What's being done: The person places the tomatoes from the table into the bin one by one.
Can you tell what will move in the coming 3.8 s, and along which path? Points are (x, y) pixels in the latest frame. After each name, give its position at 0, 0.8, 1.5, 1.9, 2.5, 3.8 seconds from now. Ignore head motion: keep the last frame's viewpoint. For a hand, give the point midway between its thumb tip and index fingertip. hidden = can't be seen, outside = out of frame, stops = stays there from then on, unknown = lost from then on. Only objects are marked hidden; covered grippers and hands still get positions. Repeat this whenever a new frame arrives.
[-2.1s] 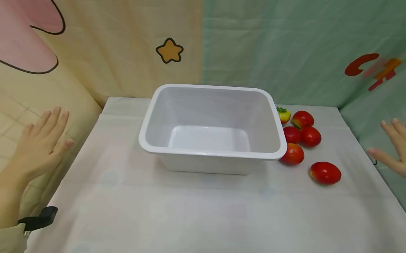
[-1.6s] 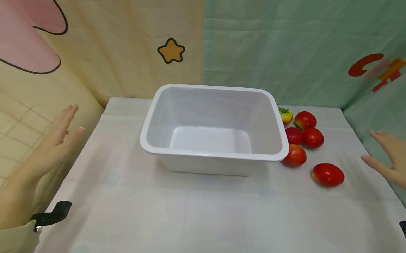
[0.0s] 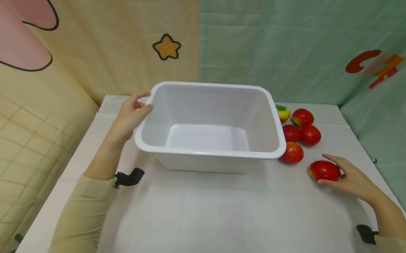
red toy tomato: (324, 171) (325, 168) (325, 148) (319, 138) (311, 117) (260, 88)
right hand: (323, 169) (323, 166) (325, 146) (322, 136) (314, 115) (261, 85)

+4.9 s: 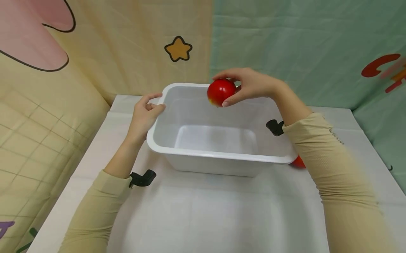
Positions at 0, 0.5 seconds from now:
red toy tomato: (221, 93) (206, 100)
right hand: (218, 91) (201, 99)

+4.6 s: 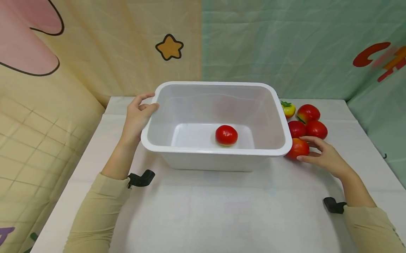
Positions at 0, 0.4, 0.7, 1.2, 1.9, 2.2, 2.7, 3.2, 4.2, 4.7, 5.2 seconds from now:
orange-red toy tomato: (298, 149) (298, 149) (299, 149) (299, 149) (303, 142) (304, 137) (305, 128) (307, 118) (298, 95) (271, 85) (249, 76)
right hand: (300, 147) (300, 148) (301, 147) (302, 147) (306, 139) (309, 135) (312, 125) (314, 114) (306, 89) (277, 80) (253, 72)

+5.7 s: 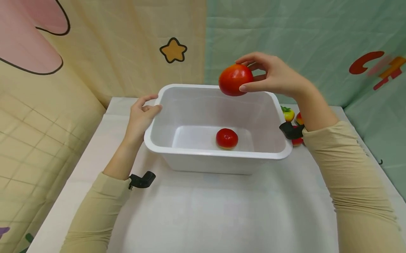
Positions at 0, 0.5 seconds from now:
orange-red toy tomato: (235, 80) (218, 85)
right hand: (238, 75) (220, 81)

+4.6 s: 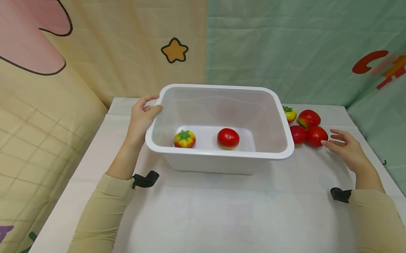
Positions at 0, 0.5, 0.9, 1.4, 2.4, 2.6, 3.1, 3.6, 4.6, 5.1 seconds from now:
red toy tomato: (317, 136) (317, 136) (316, 136) (317, 136) (323, 134) (324, 133) (324, 123) (319, 111) (307, 86) (290, 78)
right hand: (327, 134) (323, 135) (319, 133) (317, 133) (325, 131) (326, 129) (325, 120) (322, 108) (310, 82) (292, 73)

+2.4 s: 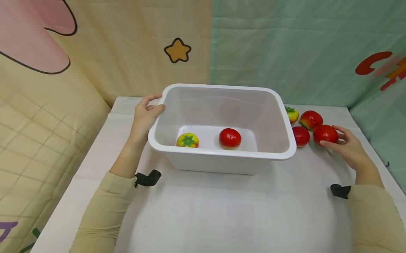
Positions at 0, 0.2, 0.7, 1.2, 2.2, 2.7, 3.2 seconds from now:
red toy tomato: (325, 135) (326, 134) (326, 124) (321, 112) (309, 86) (293, 79) (276, 73)
right hand: (327, 132) (328, 129) (328, 121) (325, 109) (312, 83) (295, 74) (278, 69)

